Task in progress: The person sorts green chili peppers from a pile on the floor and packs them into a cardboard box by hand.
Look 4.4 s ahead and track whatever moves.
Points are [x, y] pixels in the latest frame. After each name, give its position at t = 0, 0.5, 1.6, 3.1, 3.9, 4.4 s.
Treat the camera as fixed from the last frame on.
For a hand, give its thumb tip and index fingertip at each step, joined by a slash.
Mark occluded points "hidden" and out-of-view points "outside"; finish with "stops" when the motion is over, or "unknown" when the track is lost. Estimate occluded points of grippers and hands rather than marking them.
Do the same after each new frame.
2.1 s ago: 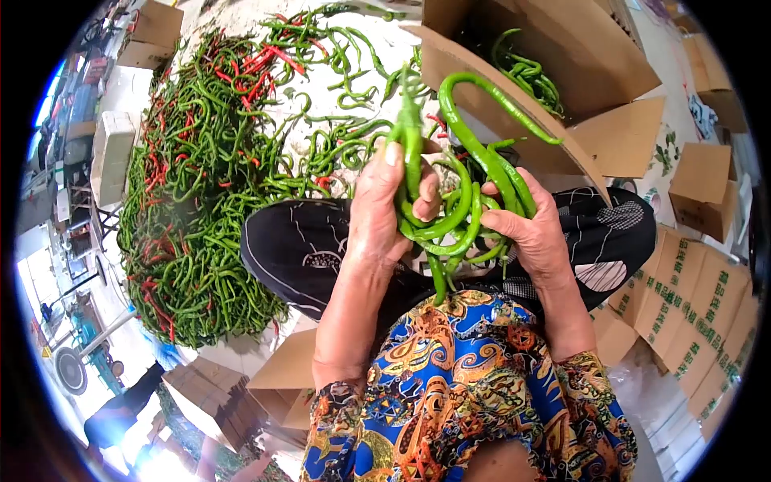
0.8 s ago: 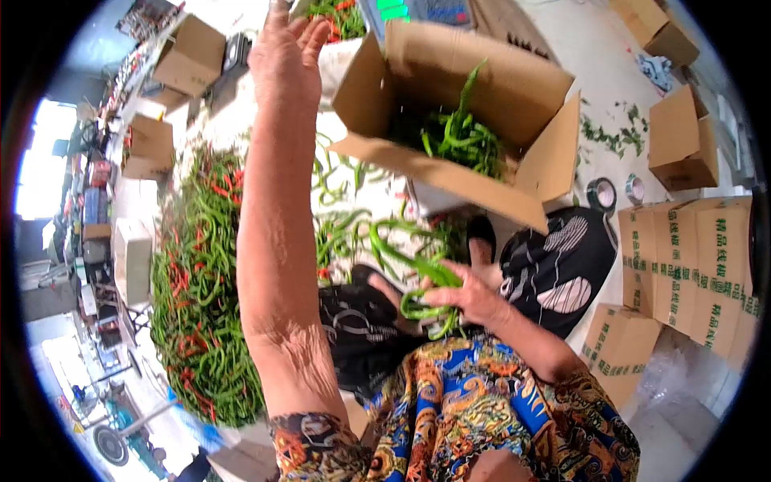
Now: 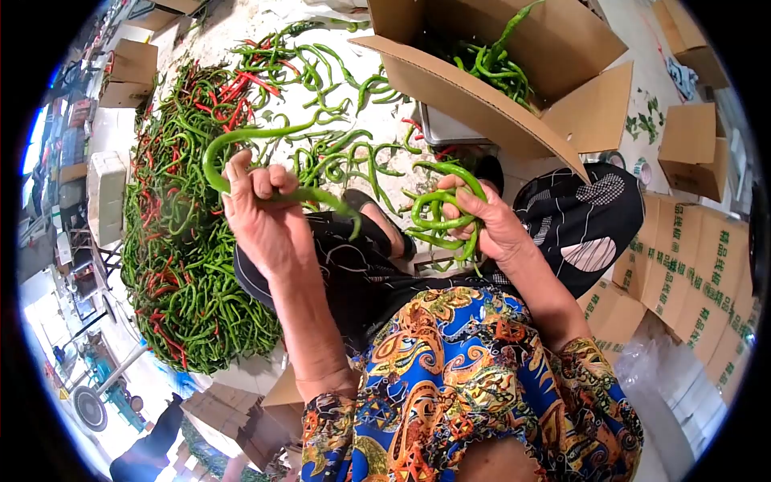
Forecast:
bunch of curly green chili peppers: [448, 214] [461, 202] [397, 192] [516, 81] hidden hidden
left hand: [229, 169]/[246, 156] [333, 188]/[332, 173] [370, 191]/[373, 168] [530, 53]/[513, 43] [332, 33]/[335, 35] [340, 222]/[342, 221]
right hand: [464, 192]/[443, 187] [477, 179]/[452, 160] [516, 196]/[505, 171] [511, 185]/[512, 155] [530, 157]/[527, 132] [401, 226]/[393, 215]

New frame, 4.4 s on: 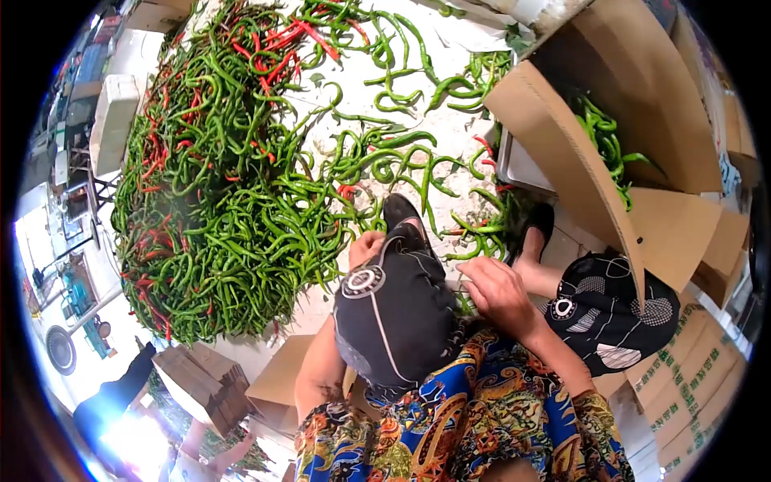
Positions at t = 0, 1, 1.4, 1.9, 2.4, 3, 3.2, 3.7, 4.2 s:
bunch of long green chili peppers: hidden hidden [454, 165] [504, 203] [492, 211] [475, 186] [469, 179] [447, 197] [448, 185]
left hand: [382, 234]/[383, 232] [404, 140]/[397, 137] [447, 173]/[455, 179] [376, 171]/[372, 156] [353, 164]/[346, 157] [405, 174]/[403, 166] [415, 178]/[412, 175] [373, 199]/[370, 191] [392, 199]/[386, 188]
right hand: [470, 282]/[466, 268] [446, 240]/[445, 229] [466, 176]/[454, 176] [503, 210]/[502, 216] [489, 227]/[496, 224] [450, 196]/[448, 203] [440, 196]/[451, 185] [444, 166]/[438, 175] [446, 177]/[445, 178]

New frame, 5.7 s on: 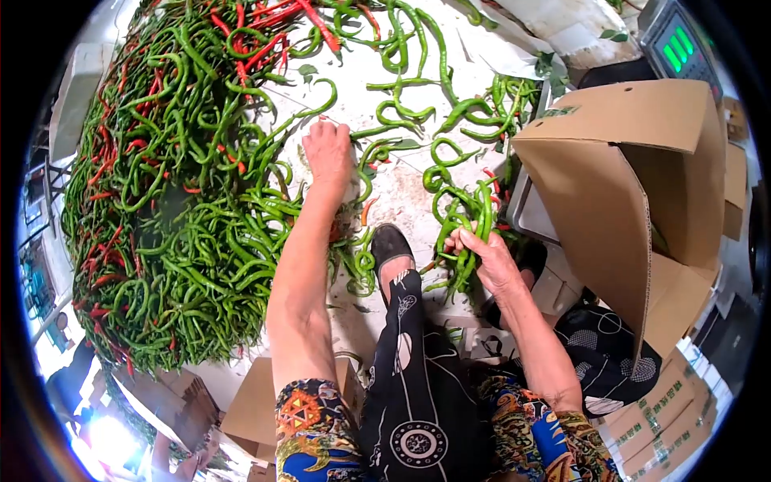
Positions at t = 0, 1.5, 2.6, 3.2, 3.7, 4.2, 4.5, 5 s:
bunch of long green chili peppers: [472, 223] [461, 233] [494, 238] [503, 244] [479, 241] [494, 244] [475, 240] [516, 231]
left hand: [343, 140]/[343, 136] [316, 258]/[322, 252] [397, 234]/[393, 225] [341, 218]/[325, 203] [330, 222]/[328, 216] [347, 223]/[341, 213] [389, 234]/[380, 225] [406, 222]/[394, 209]
right hand: [464, 232]/[457, 232] [444, 246]/[440, 239] [472, 245]/[471, 240] [491, 235]/[489, 235] [456, 250]/[457, 246] [473, 246]/[471, 242] [453, 247]/[452, 240] [492, 233]/[491, 228]

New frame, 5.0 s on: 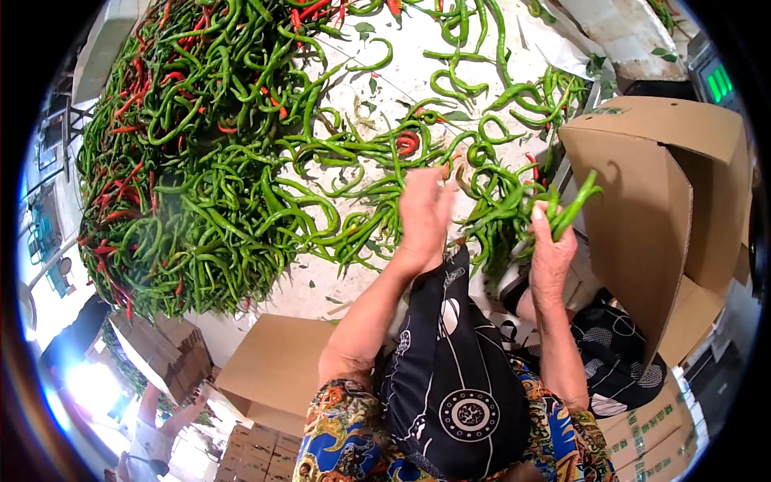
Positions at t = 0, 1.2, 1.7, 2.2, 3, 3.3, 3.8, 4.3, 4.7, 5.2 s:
bunch of long green chili peppers: [560, 213] [513, 204] [526, 205] [516, 204] [528, 213] [533, 221] [520, 217] [520, 216] [506, 218] [505, 216]
left hand: [453, 187]/[442, 172] [432, 175]/[419, 173] [465, 189]/[467, 186] [420, 211]/[425, 195] [433, 178]/[437, 167] [423, 166]/[419, 158] [407, 220]/[404, 207] [380, 180]/[376, 166] [384, 201]/[372, 183] [410, 183]/[400, 164]
right hand: [538, 211]/[536, 206] [491, 220]/[493, 213] [505, 215]/[510, 206] [502, 214]/[507, 197] [509, 229]/[516, 215] [516, 234]/[520, 225] [505, 220]/[510, 206] [508, 216]/[513, 203] [488, 234]/[494, 219] [489, 228]/[498, 213]

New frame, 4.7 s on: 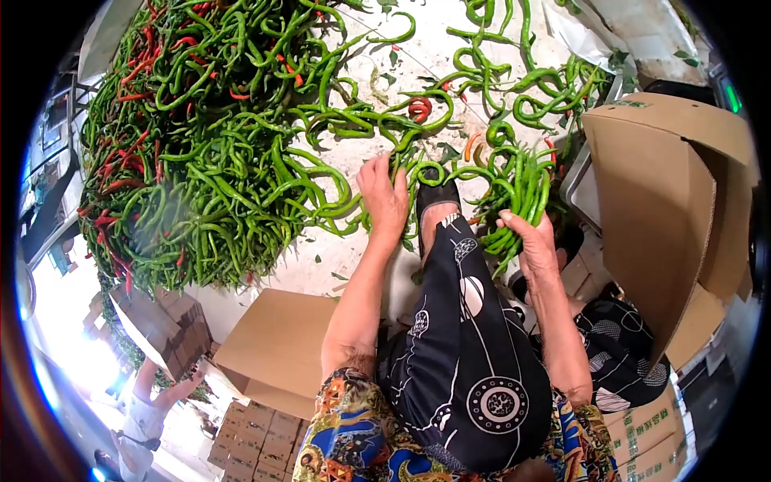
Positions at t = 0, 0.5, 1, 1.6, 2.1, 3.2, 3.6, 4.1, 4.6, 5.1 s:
bunch of long green chili peppers: [525, 199] [525, 198] [539, 200] [522, 195] [542, 212] [555, 221] [567, 221] [601, 267] [615, 298] [653, 355]
bunch of slender green chili peppers: hidden hidden hidden hidden hidden [485, 152] [483, 146] [431, 152] [657, 304] [698, 360]
left hand: [400, 174]/[389, 155] [427, 158]/[418, 138] [411, 199]/[413, 180] [426, 189]/[427, 181] [476, 184]/[462, 180] [483, 181]/[485, 177] [475, 176]/[482, 150] [399, 134]/[432, 118] [646, 340]/[665, 273] [663, 406]/[680, 355]
right hand: [507, 214]/[513, 200] [508, 208]/[517, 194] [519, 208]/[529, 193] [520, 194]/[518, 187] [548, 213]/[544, 205] [555, 223]/[552, 209] [592, 240]/[576, 202] [638, 295]/[626, 247] [646, 336]/[647, 288] [677, 387]/[683, 351]

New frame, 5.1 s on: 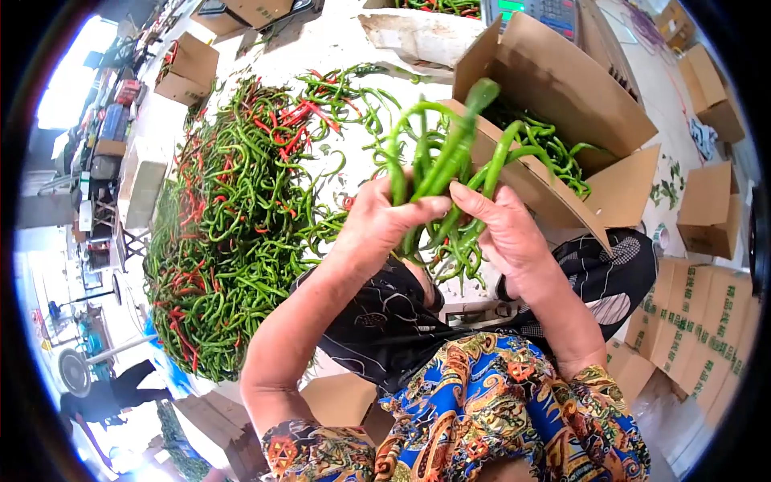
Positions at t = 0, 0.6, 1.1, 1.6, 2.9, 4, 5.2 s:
bunch of long green chili peppers: [479, 205] [583, 190] [579, 205] [595, 206] [583, 152] [583, 152] hidden
bunch of slender green chili peppers: [428, 163] [363, 143] [374, 145] [367, 151] [346, 118] [540, 143] [540, 143]
left hand: [447, 202]/[447, 178] [383, 150]/[412, 141] [380, 150]/[415, 144] [383, 174]/[416, 155] [426, 127]/[443, 98] [400, 168]/[405, 165] [392, 168]/[393, 156]
right hand: [461, 188]/[444, 175] [617, 199]/[608, 202] [618, 216]/[606, 232] [626, 225]/[617, 240] [625, 165]/[626, 150] [610, 236]/[605, 224] [489, 239]/[508, 223]

